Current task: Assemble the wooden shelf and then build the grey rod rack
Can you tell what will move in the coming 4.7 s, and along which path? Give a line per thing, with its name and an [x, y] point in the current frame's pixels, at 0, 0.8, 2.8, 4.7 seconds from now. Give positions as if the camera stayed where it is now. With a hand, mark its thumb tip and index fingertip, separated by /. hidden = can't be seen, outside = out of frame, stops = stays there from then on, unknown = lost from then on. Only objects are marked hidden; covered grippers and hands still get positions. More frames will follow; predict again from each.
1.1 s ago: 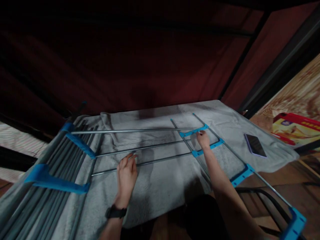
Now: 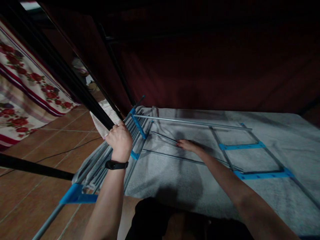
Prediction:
rack side frame with blue brackets: [132, 153] [131, 156] [135, 133] [136, 133]
grey metal rod: [190, 123] [187, 125] [185, 126] [185, 126]
grey metal rod: [190, 147] [187, 160] [234, 118] [221, 119]
grey metal rod: [187, 159] [186, 163] [239, 119] [226, 119]
left hand: [122, 128]/[122, 126] [125, 130]/[124, 127] [134, 129]/[128, 125] [137, 134]/[130, 124]
right hand: [176, 145]/[177, 148] [174, 162]/[171, 160] [220, 133]/[217, 129] [210, 141]/[208, 140]

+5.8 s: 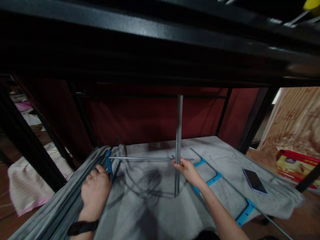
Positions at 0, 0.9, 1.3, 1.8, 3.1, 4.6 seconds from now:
rack side frame with blue brackets: [108, 177] [101, 204] [101, 206] [98, 204] [99, 202] [101, 203]
grey metal rod: [151, 159] [151, 159] [151, 159] [151, 159] [158, 154] [160, 155]
grey metal rod: [177, 147] [178, 193] [168, 200] [169, 192] [166, 172] [170, 176]
grey metal rod: [179, 147] [176, 197] [166, 203] [164, 205] stops
left hand: [108, 174]/[100, 167] [103, 175]/[98, 166] [108, 174]/[99, 169] [100, 174]/[93, 171] [101, 162]/[99, 162] [102, 162]/[101, 162]
right hand: [174, 164]/[173, 163] [175, 197]/[172, 198] [163, 201]/[160, 202] [162, 193]/[159, 189] [157, 175]/[155, 171] [159, 178]/[157, 177]

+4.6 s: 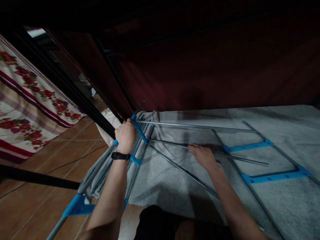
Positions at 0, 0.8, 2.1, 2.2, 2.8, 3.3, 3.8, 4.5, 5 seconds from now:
rack side frame with blue brackets: [134, 159] [130, 157] [128, 149] [128, 149] [120, 153] [127, 155] [121, 154] [117, 155] [115, 155]
grey metal rod: [195, 127] [190, 125] [183, 132] [183, 131] [190, 127] [192, 132] [189, 126] [195, 119] [191, 115]
grey metal rod: [205, 151] [201, 151] [195, 146] [195, 146] [203, 151] [208, 148] [204, 149] [205, 152] [203, 154]
left hand: [130, 125]/[131, 125] [128, 125]/[129, 125] [146, 139]/[143, 137] [145, 136]/[145, 138] [146, 138]/[146, 142] [145, 141]/[146, 143] stops
right hand: [191, 150]/[189, 148] [187, 151]/[185, 148] [182, 147]/[182, 148] [182, 147]/[181, 148] [187, 150]/[186, 152] [187, 148]/[185, 150] [186, 148]/[186, 150] [189, 149]/[189, 153] [188, 152]/[188, 156]

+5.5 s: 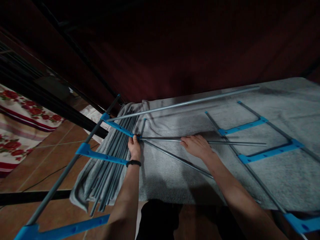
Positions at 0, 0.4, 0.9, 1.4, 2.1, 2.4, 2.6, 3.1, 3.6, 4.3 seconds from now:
rack side frame with blue brackets: [103, 157] [107, 157] [106, 156] [105, 157] [108, 157] [108, 157] [110, 157] [92, 194] stops
rack side frame with blue brackets: [270, 153] [270, 153] [270, 153] [270, 153] [270, 153] [270, 153] [270, 153] [270, 153] [270, 153] [258, 152]
grey metal rod: [184, 103] [185, 111] [185, 109] [184, 109] [186, 111] [183, 113] [178, 116] stops
grey metal rod: [202, 141] [202, 134] [198, 137] [199, 140] [202, 139] [196, 139] [195, 139] [187, 140] [196, 144] [179, 140]
left hand: [134, 136]/[137, 135] [136, 136]/[138, 135] [136, 136]/[137, 135] [136, 136]/[138, 136] [132, 137]/[137, 136] [133, 137]/[138, 137] [136, 138]/[135, 135] [176, 135]/[177, 129] [186, 141]/[188, 137] [181, 130]/[178, 125]
right hand: [182, 143]/[184, 145] [180, 138]/[183, 139] [180, 139]/[184, 143] [180, 140]/[184, 143] [181, 141]/[183, 141] [181, 141]/[183, 141] [182, 142]/[182, 142] [183, 142]/[182, 141] [227, 144]/[220, 140] [290, 139]/[290, 142]

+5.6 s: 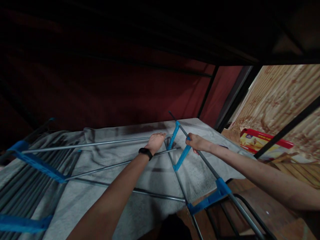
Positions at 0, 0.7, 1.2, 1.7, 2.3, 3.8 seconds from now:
rack side frame with blue brackets: [182, 157] [180, 159] [176, 160] [178, 159] stops
grey metal rod: [102, 143] [95, 141] [93, 142] [93, 142] [90, 144] [93, 143]
left hand: [163, 139]/[165, 137] [156, 133]/[162, 129] [156, 134]/[162, 129] [156, 134]/[162, 129] [155, 134]/[161, 128] [167, 147]/[171, 142]
right hand: [187, 142]/[186, 142] [180, 145]/[181, 144] [177, 145]/[179, 144] [170, 136]/[168, 133] [169, 133]/[166, 132] [170, 135]/[169, 132]

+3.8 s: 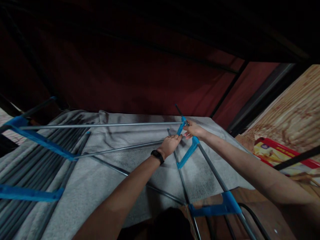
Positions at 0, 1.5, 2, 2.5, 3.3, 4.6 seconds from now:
rack side frame with blue brackets: [27, 195] [27, 195] [27, 195] [27, 195] [27, 195] outside
rack side frame with blue brackets: [188, 154] [195, 152] [192, 154] [190, 154] [190, 155] [193, 156]
grey metal rod: [107, 125] [123, 129] [111, 116] [112, 116] [112, 119] [131, 128]
grey metal rod: [131, 147] [124, 150] [118, 151] [117, 152] [118, 152] [132, 159]
left hand: [178, 141]/[182, 137] [172, 147]/[177, 145] [169, 146]/[173, 144] [169, 146]/[173, 144] [170, 146]/[174, 145] outside
right hand: [183, 129]/[182, 126] [187, 127]/[189, 124] [188, 127]/[191, 125] [187, 126]/[190, 125] [187, 130]/[186, 127] [186, 130]/[188, 128]

